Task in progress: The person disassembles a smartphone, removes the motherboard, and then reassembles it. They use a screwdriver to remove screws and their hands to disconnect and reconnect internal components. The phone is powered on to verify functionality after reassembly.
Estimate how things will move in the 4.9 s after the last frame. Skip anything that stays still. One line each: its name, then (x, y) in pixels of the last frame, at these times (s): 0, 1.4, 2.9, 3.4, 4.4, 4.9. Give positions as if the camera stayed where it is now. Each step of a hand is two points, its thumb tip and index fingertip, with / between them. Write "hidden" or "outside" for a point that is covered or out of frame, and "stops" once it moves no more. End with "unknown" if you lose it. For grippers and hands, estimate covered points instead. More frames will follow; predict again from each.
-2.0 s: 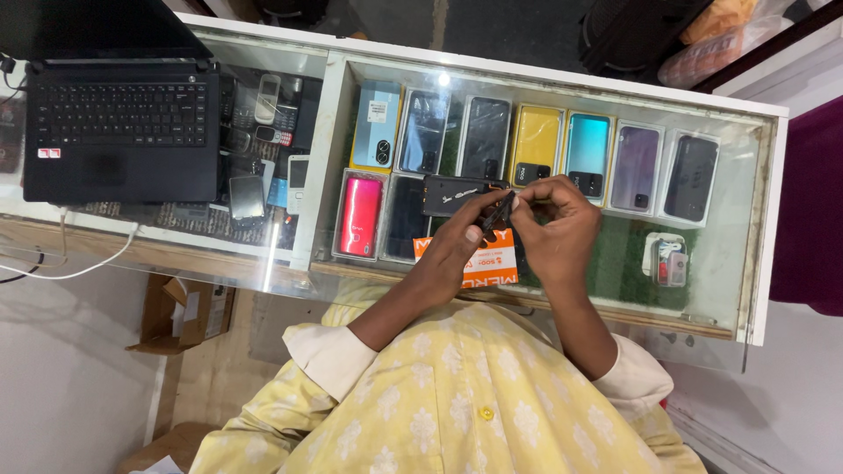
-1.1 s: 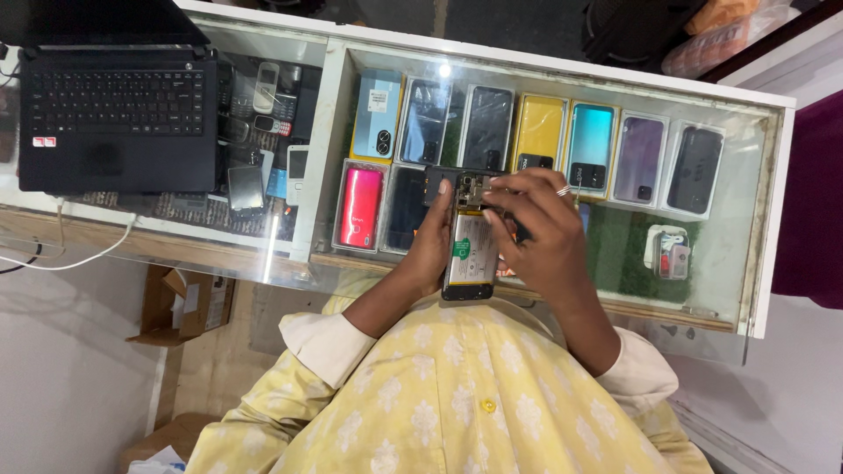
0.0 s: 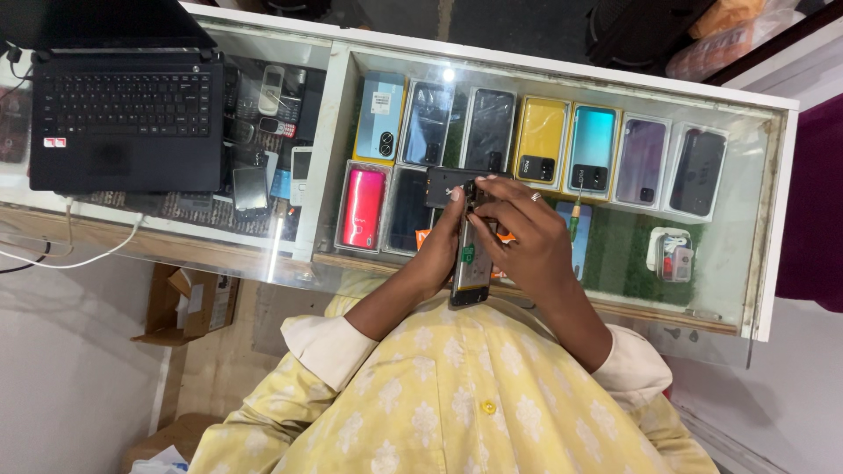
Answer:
right hand: (474, 217)/(482, 211) (471, 217)/(498, 186) (514, 197)/(512, 188) (512, 193)/(515, 193) (505, 224)/(517, 204) (500, 232)/(502, 221)

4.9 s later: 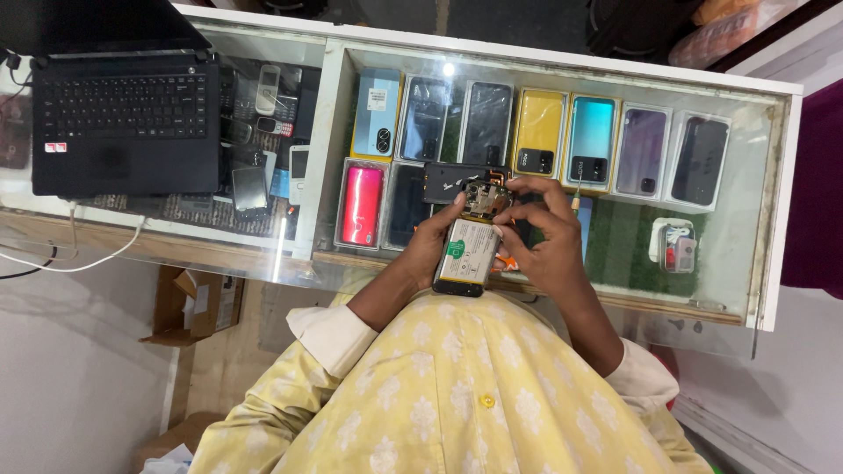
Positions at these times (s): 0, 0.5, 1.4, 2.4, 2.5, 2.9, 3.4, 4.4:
phone motherboard: (487, 199) (489, 198) (492, 201) (569, 212) (570, 215) (570, 233) (587, 241) (572, 249)
left hand: (457, 195)/(500, 218) (461, 193)/(502, 220) (457, 185)/(505, 215) (430, 174)/(498, 192) (429, 173)/(500, 193) (421, 175)/(501, 192) (417, 187)/(518, 209) (409, 181)/(514, 197)
right hand: (499, 227)/(500, 216) (503, 233)/(498, 220) (488, 225)/(499, 183) (577, 232)/(563, 182) (578, 236)/(562, 186) (576, 257)/(562, 200) (593, 267)/(578, 206) (578, 275)/(566, 213)

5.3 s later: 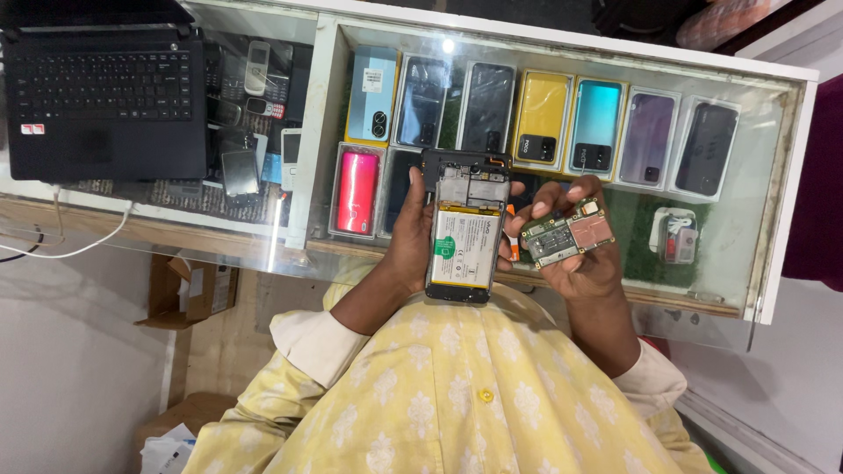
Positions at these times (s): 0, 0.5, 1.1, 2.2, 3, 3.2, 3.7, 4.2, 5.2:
opened smartphone body with battery: (466, 234) (458, 231) (462, 245) (464, 240) (462, 243) (463, 245) (472, 254) (481, 256) (495, 267)
phone motherboard: (568, 234) (558, 226) (539, 213) (539, 207) (542, 214) (553, 215) (581, 212) (588, 194) (623, 199)
left hand: (406, 168)/(514, 187) (444, 191)/(501, 189) (456, 221)/(503, 193) (473, 229)/(509, 204) (417, 171)/(507, 184) (419, 176)/(508, 191) (425, 183)/(533, 225) (447, 189)/(516, 207) (476, 265)/(524, 240)
right hand: (573, 260)/(573, 197) (551, 254)/(573, 194) (544, 238)/(555, 192) (563, 190)/(558, 196) (519, 235)/(527, 180) (528, 235)/(539, 182) (546, 221)/(601, 167) (559, 197)/(586, 172) (607, 204)/(642, 188)

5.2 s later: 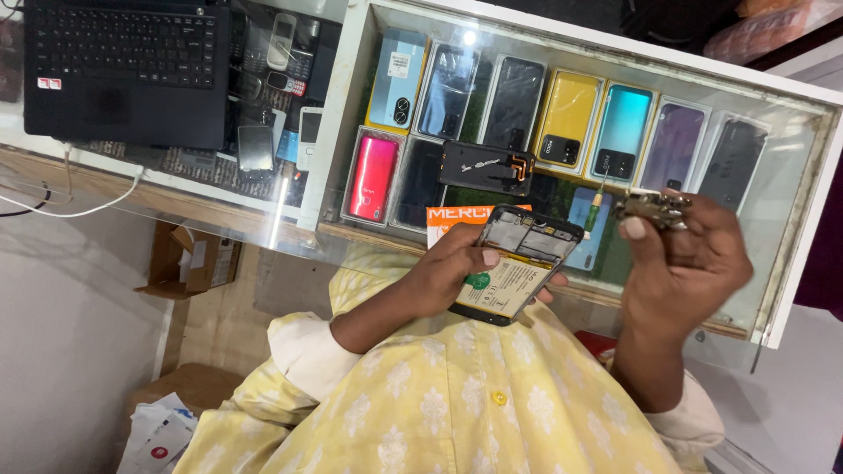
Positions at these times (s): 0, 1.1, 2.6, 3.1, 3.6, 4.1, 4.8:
opened smartphone body with battery: (515, 265) (508, 256) (507, 254) (505, 254) (502, 252) stops
phone motherboard: (652, 209) (524, 214) (530, 206) (525, 208) (519, 202) stops
left hand: (496, 260)/(546, 241) (500, 239)/(546, 227) (501, 227)/(542, 216) (502, 227)/(543, 218) (494, 223)/(539, 215) (488, 218)/(537, 211) (485, 210)/(539, 214)
right hand: (635, 212)/(673, 200) (554, 213)/(568, 199) (566, 193)/(565, 187) (557, 201)/(559, 190) (545, 194)/(553, 179) (545, 191)/(557, 182) (548, 199)/(551, 183)

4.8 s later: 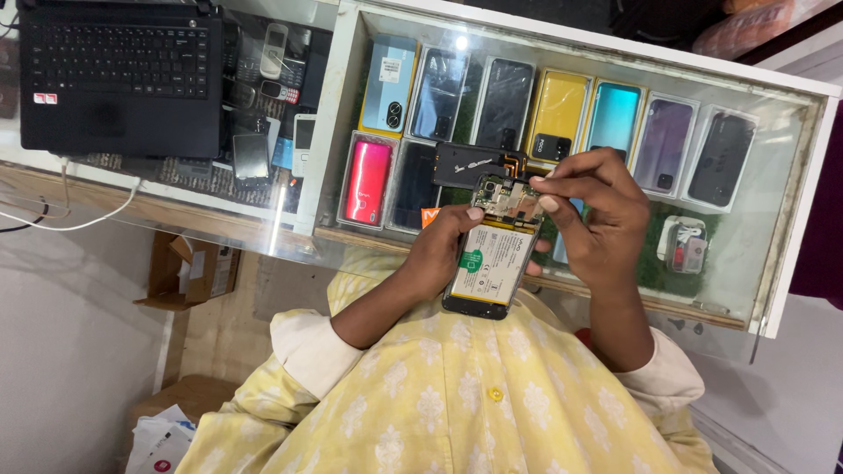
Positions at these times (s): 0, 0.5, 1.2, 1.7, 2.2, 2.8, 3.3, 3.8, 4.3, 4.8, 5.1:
phone motherboard: (510, 199) (509, 202) (517, 209) (518, 209) (520, 209) (522, 217) (518, 208) (513, 202) (507, 205) (501, 202) (499, 200)
left hand: (478, 209)/(532, 212) (480, 213)/(507, 228) (488, 220)/(529, 218) (486, 214)/(518, 212) (487, 216)/(515, 215) (500, 234)/(518, 210) (498, 222)/(512, 208) (505, 229)/(514, 202) (516, 234)/(517, 201) (517, 234)/(513, 203) (517, 227)/(512, 201)
right hand: (539, 197)/(541, 181) (537, 202)/(545, 184) (559, 206)/(564, 195) (556, 209)/(567, 195) (536, 216)/(542, 189) (539, 223)/(548, 196) (534, 215)/(541, 189) (530, 209)/(538, 182) (524, 214)/(530, 187) (519, 210)/(524, 183) (516, 208)/(518, 182)

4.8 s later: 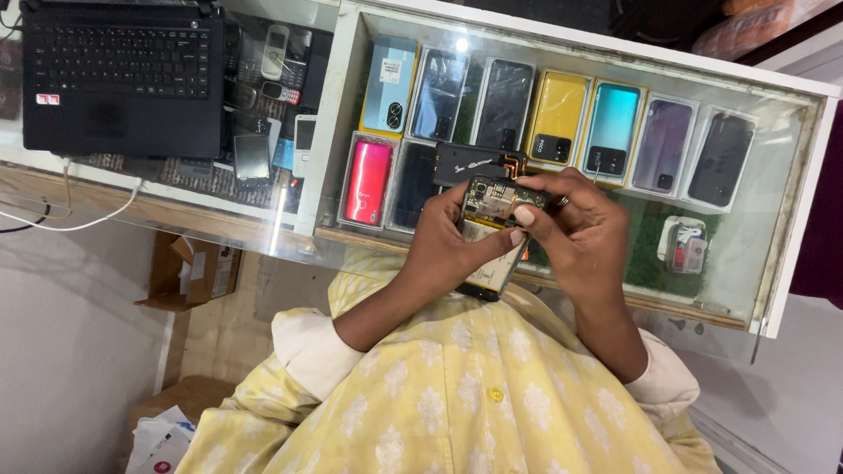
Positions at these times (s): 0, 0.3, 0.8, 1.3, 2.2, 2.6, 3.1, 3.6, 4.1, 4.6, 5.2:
opened smartphone body with battery: (494, 241) (493, 240) (485, 233) (487, 228) (502, 232) (500, 234) (490, 229) (501, 233) (516, 236) (530, 239) (566, 246)
phone motherboard: (502, 201) (500, 200) (492, 193) (493, 187) (512, 186) (511, 186) (501, 180) (512, 187) (530, 205) (546, 217) (583, 230)
left hand: (518, 234)/(514, 203) (517, 227)/(513, 201) (511, 219)/(505, 200) (505, 207)/(504, 190) (500, 202)/(513, 198) (490, 197)/(508, 208) (474, 195)/(484, 219) (493, 233)/(507, 209) (506, 244)/(520, 207) (523, 256)/(543, 229) (547, 270)/(562, 250)
right hand: (520, 210)/(525, 183) (517, 208)/(519, 182) (513, 200)/(514, 175) (513, 198)/(510, 186) (532, 196)/(530, 188) (532, 194)/(528, 190) (519, 190)/(514, 175) (524, 200)/(538, 165) (542, 225)/(530, 195) (559, 232)/(543, 210) (590, 252)/(578, 222)

